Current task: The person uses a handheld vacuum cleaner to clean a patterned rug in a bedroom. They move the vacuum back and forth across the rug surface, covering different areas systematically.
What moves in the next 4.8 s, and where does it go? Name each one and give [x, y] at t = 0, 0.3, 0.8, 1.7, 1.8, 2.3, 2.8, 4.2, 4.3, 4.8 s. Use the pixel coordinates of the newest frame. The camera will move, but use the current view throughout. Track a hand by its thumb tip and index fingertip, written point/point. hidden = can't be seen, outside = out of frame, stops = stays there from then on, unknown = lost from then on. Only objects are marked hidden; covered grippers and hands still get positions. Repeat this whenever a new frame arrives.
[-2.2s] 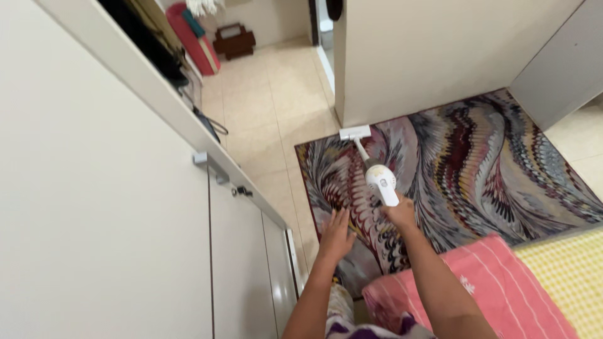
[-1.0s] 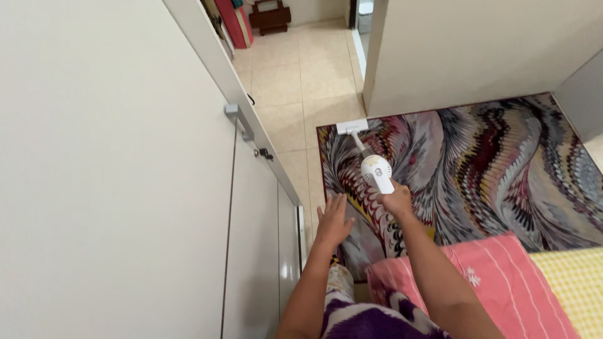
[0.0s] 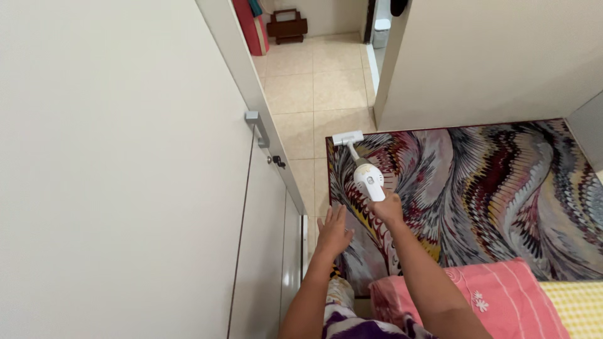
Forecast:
white handheld stick vacuum cleaner: [366, 172] [366, 182] [356, 178] [413, 206] [412, 202] [408, 165] [448, 211] [482, 197] [490, 209] [504, 197]
left hand: [352, 231]/[342, 206] [354, 235]/[344, 208] [346, 232]/[335, 205] [390, 257]/[387, 225] [388, 254]/[387, 224] [377, 219]/[374, 196] [405, 250]/[412, 223] [427, 230]/[444, 206] [429, 237]/[448, 214] [430, 217]/[446, 194]
right hand: [371, 204]/[376, 186] [374, 216]/[376, 205] [361, 207]/[365, 190] [421, 232]/[433, 226] [418, 227]/[433, 221] [410, 189]/[423, 184] [451, 236]/[469, 233] [472, 225]/[491, 231] [479, 238]/[497, 244] [494, 216]/[508, 228]

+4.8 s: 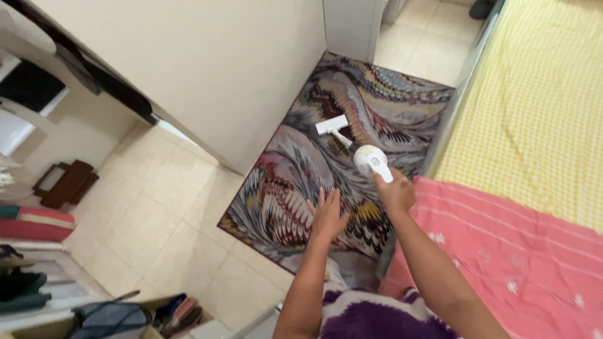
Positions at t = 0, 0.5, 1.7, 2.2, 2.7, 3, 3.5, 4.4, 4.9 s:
white handheld stick vacuum cleaner: [365, 155] [336, 116] [315, 64] [304, 87] [318, 70] [325, 62] [323, 82] [342, 63] [340, 83]
left hand: [347, 216]/[336, 190] [310, 169]/[304, 144] [297, 109]/[299, 90] [276, 120]/[282, 98] [279, 106]/[281, 81] [286, 100]/[288, 77] [288, 118]/[297, 97] [300, 101]/[306, 82] [298, 118]/[308, 98]
right hand: [375, 174]/[388, 169] [340, 137]/[352, 136] [310, 92]/[327, 74] [299, 112]/[315, 105] [312, 93]/[327, 85] [317, 85]/[332, 77] [316, 105]/[332, 99] [333, 85]/[349, 78] [331, 104]/[349, 102]

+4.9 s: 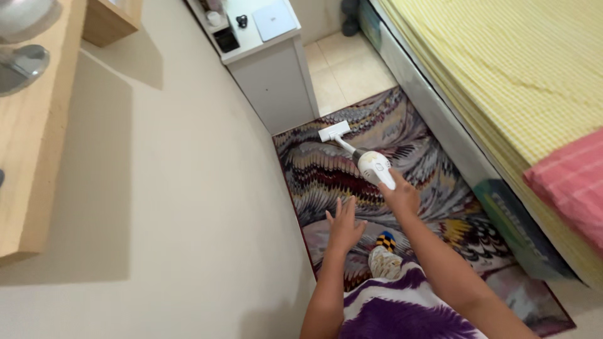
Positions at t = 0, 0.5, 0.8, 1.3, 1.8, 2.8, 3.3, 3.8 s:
white handheld stick vacuum cleaner: [368, 161] [364, 155] [357, 141] [377, 164] [382, 152] [409, 170] [409, 146] [408, 98]
left hand: [366, 222]/[353, 197] [357, 214]/[344, 191] [351, 202]/[339, 180] [366, 218]/[355, 195] [369, 214]/[360, 190] [390, 224]/[385, 198] [391, 202]/[386, 177] [393, 144]/[387, 123]
right hand: [380, 184]/[390, 169] [369, 183]/[376, 158] [361, 169]/[365, 149] [386, 193]/[388, 175] [392, 183]/[395, 164] [416, 204]/[424, 183] [416, 176]/[427, 159] [417, 128]/[426, 113]

